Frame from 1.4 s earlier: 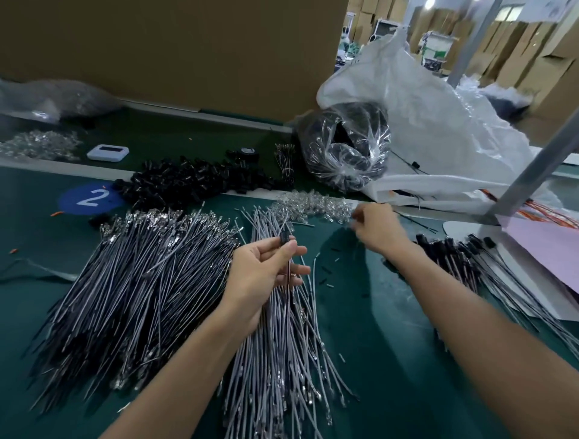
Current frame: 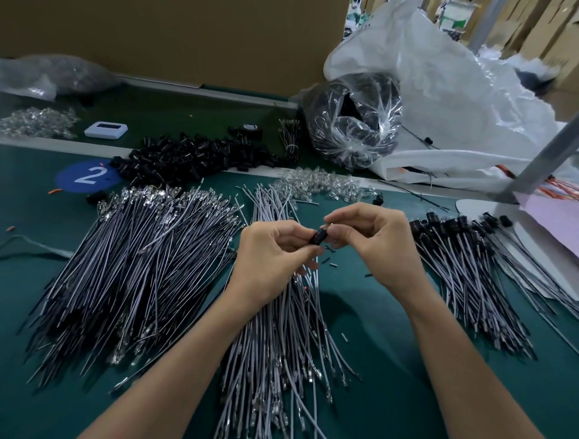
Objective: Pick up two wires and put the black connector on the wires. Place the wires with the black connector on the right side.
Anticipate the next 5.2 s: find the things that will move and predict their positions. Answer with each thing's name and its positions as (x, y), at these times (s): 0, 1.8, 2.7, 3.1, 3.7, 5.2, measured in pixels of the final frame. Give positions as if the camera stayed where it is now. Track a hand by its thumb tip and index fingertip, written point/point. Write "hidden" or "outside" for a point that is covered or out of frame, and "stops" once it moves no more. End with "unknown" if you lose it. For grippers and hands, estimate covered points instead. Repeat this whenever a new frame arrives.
wire pair with black connector: (303, 252) (308, 254) (487, 260) (544, 261) (530, 263) hidden
gray wire: hidden hidden hidden hidden (316, 271) (341, 252)
small clear plastic insert: (326, 227) (327, 242) hidden hidden hidden hidden
left hand: (320, 252)/(321, 239) (319, 257)/(326, 241) (291, 197)/(301, 189) (286, 200)/(298, 199) (245, 196)/(261, 197) (197, 212)/(190, 215)
right hand: (327, 229)/(325, 219) (329, 246)/(323, 233) unknown

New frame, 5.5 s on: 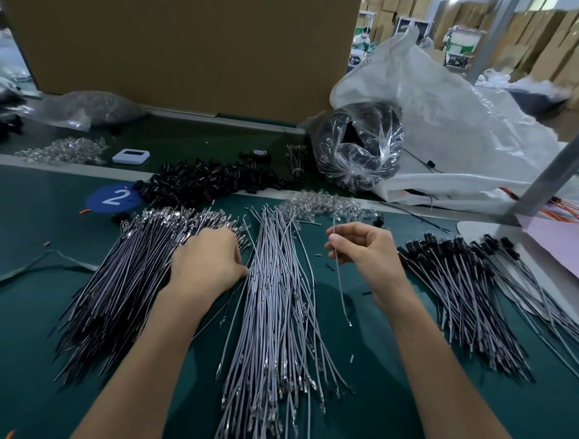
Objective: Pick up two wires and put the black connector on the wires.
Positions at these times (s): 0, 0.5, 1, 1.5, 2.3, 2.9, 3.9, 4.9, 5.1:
gray wire: (339, 274) (339, 275) (316, 255) (337, 249) (341, 245) (337, 239) (333, 251) (323, 236) (322, 236)
black wire: hidden (218, 303) (311, 255) (334, 264) (339, 274) (347, 280) (342, 287) (324, 269) (323, 269)
black connector: hidden hidden hidden hidden (268, 164) (291, 225) (307, 238) (291, 224) (288, 222)
left hand: (250, 266)/(239, 265) (238, 259)/(235, 261) (312, 256)/(318, 250) (303, 224)/(303, 226) (266, 169)/(268, 163) (291, 232)/(290, 219) (302, 231)/(299, 224) (281, 223)/(281, 213) (280, 222)/(279, 212)
right hand: (331, 239)/(328, 235) (330, 240)/(326, 236) (313, 236)/(308, 232) (336, 223)/(335, 224) (330, 229)/(329, 230) (323, 234)/(325, 232) (311, 242)/(314, 238) (317, 237)/(319, 232) (318, 237)/(318, 233)

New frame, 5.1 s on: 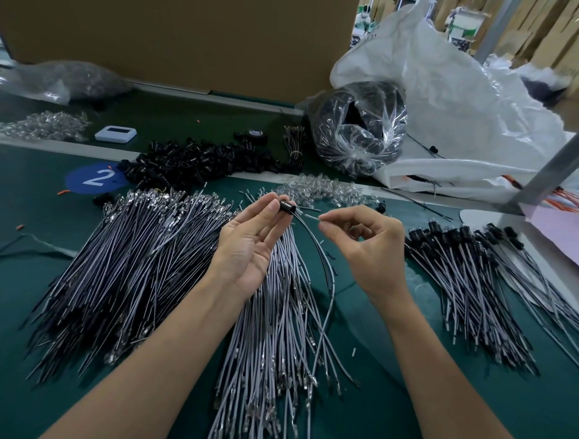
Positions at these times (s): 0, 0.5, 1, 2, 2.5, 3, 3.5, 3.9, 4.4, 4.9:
gray wire: (324, 223) (322, 234) (318, 239) (321, 244) (322, 246) (325, 236) (341, 197) (302, 251) (301, 254) (303, 255)
black wire: (324, 258) (322, 259) (316, 262) (328, 265) (329, 264) (332, 256) (350, 195) (324, 278) stops
black connector: (287, 207) (299, 214) (304, 216) (307, 216) (305, 225) (316, 222) (382, 189) (306, 229) (297, 224) (298, 222)
left hand: (278, 206)/(276, 196) (290, 212)/(288, 196) (295, 215)/(291, 196) (299, 217)/(291, 193) (298, 219)/(303, 211) (284, 207)/(284, 199) (251, 188)/(282, 187) (311, 218)/(315, 218) (300, 211)/(300, 208) (291, 204)/(296, 196)
right hand: (319, 224)/(319, 219) (321, 223)/(323, 230) (320, 223)/(324, 232) (319, 225)/(315, 207) (320, 228)/(315, 213) (312, 229)/(315, 219) (386, 190)/(368, 187) (306, 232)/(304, 216) (291, 238)/(288, 240) (294, 238)/(291, 237)

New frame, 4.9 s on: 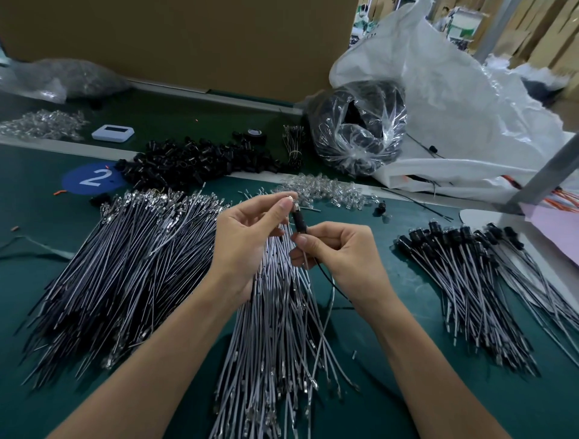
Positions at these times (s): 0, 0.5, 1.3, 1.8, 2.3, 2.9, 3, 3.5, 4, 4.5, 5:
gray wire: (305, 255) (308, 252) (315, 251) (319, 249) (320, 254) (318, 249) (317, 249) (324, 247) (311, 242) (230, 233) (281, 260)
black wire: (326, 274) (328, 268) (330, 264) (332, 262) (330, 267) (325, 261) (324, 261) (328, 257) (317, 251) (232, 229) (279, 262)
black connector: (299, 222) (300, 221) (304, 217) (307, 215) (304, 222) (304, 229) (306, 230) (309, 214) (306, 205) (232, 175) (298, 217)
left hand: (292, 203)/(298, 195) (288, 197)/(289, 195) (296, 208)/(298, 195) (295, 207)/(302, 203) (299, 211)/(296, 207) (307, 220)/(304, 219) (312, 220)/(307, 218) (316, 229)/(321, 211) (313, 219)/(316, 200) (237, 180)/(243, 178) (303, 228)/(297, 220)
right hand: (295, 238)/(293, 237) (296, 235)/(296, 236) (302, 229)/(302, 234) (306, 227)/(306, 231) (301, 233)/(303, 235) (300, 237)/(297, 234) (298, 239)/(296, 237) (306, 232)/(304, 228) (296, 235)/(295, 236) (316, 208)/(301, 214) (331, 204)/(330, 197)

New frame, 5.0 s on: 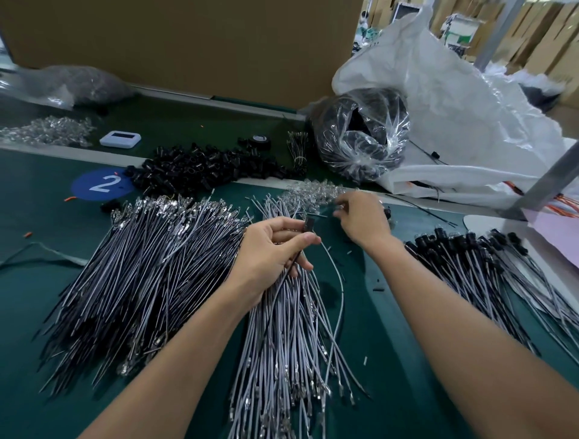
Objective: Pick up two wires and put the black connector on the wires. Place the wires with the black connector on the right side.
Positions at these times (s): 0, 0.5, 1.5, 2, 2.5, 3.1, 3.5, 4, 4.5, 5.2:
gray wire: (291, 267) (297, 264) (310, 264) (303, 278) (529, 279) hidden hidden hidden hidden hidden
black wire: (289, 269) (294, 266) (307, 267) (299, 284) (533, 282) hidden hidden hidden hidden hidden
black connector: (308, 224) (320, 229) (328, 253) (341, 227) (489, 237) hidden hidden hidden hidden hidden
gray wire: (342, 306) (342, 306) (342, 306) (342, 306) (342, 306) (344, 305) (346, 306) (358, 289) (354, 280) (351, 265)
black wire: hidden hidden hidden hidden hidden hidden hidden (232, 283) (235, 262) (317, 229)
small clear plastic insert: (337, 207) (326, 217) (334, 251) hidden hidden hidden hidden hidden hidden hidden
left hand: (314, 235)/(307, 227) (322, 241)/(317, 234) (323, 260)/(332, 251) (331, 237)/(332, 223) (256, 191)/(271, 203) (236, 191)/(256, 201) (271, 208)/(280, 213) (219, 230)/(214, 217) (235, 188)/(236, 181) (349, 260)/(363, 255)
right hand: (338, 210)/(336, 203) (329, 214)/(328, 206) (331, 256)/(332, 249) (344, 223)/(340, 218) (483, 234)/(475, 226) (333, 235)/(338, 242) (328, 232)/(333, 238) (386, 201)/(379, 199) (365, 202)/(360, 202) (334, 218)/(328, 224)

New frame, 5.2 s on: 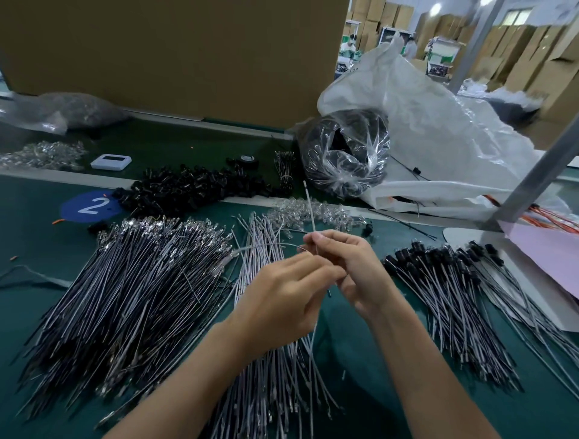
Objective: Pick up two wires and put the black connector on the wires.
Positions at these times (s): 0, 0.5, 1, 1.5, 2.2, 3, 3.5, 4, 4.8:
gray wire: (322, 281) (329, 297) (330, 299) (334, 301) (338, 306) (346, 301) (344, 306) (335, 317) (346, 314)
black wire: (294, 246) (316, 260) (312, 264) (303, 238) (307, 237) (305, 239) (301, 241) (292, 249) (282, 243)
black connector: hidden hidden hidden hidden (254, 202) (263, 224) (276, 235) (272, 237) (256, 224)
left hand: (324, 276)/(338, 270) (311, 252)/(310, 252) (266, 224)/(269, 220) (225, 214)/(231, 204) (256, 203)/(256, 196) (261, 230)/(260, 219) (276, 241)/(275, 227) (264, 235)/(260, 214) (250, 227)/(249, 214)
right hand: (309, 236)/(304, 242) (307, 250)/(304, 251) (294, 252)/(293, 253) (306, 245)/(303, 247) (306, 243)/(306, 240) (312, 242)/(314, 239) (308, 245)/(309, 241) (296, 247)/(297, 243) (300, 248)/(297, 254)

